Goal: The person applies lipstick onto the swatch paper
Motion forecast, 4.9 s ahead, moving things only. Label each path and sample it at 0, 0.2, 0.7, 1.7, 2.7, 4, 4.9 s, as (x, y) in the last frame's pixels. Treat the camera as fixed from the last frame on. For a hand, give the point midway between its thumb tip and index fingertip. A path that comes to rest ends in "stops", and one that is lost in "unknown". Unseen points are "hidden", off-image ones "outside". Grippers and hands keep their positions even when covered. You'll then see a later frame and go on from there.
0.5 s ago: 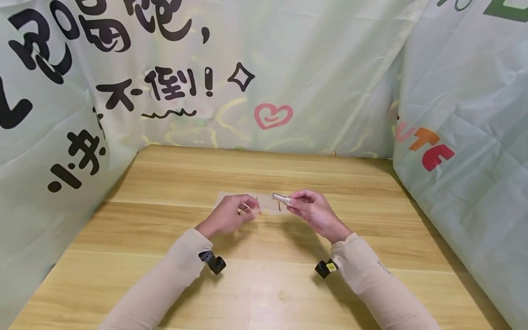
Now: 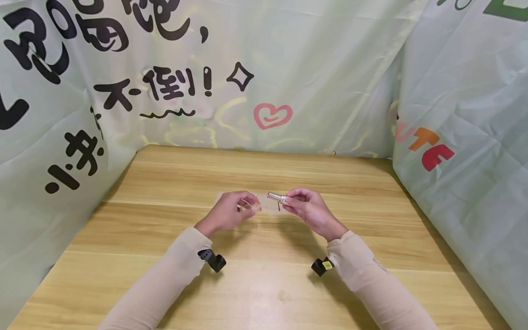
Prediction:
silver lipstick tube: (279, 198) (276, 199) (273, 201) (269, 205) (266, 207) (264, 208) (262, 211)
right hand: (291, 199) (288, 200) (285, 203) (278, 206) (276, 206) (275, 208) (273, 209)

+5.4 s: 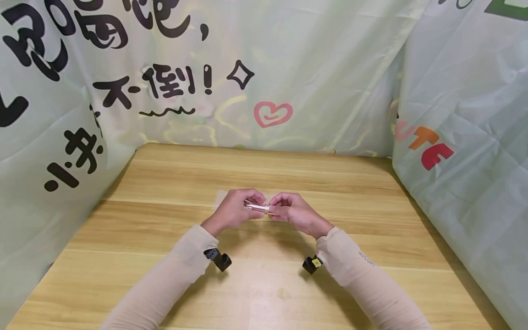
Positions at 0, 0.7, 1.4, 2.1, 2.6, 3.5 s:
silver lipstick tube: (263, 208) (269, 203) (287, 199) (302, 195) (305, 197) (302, 200)
thin cotton swab: (249, 206) (247, 200) (232, 200) (216, 203) (202, 208) hidden
left hand: (268, 211) (265, 202) (249, 200) (231, 201) (218, 205) (208, 215)
right hand: (273, 209) (282, 204) (298, 199) (311, 197) (314, 199) (309, 206)

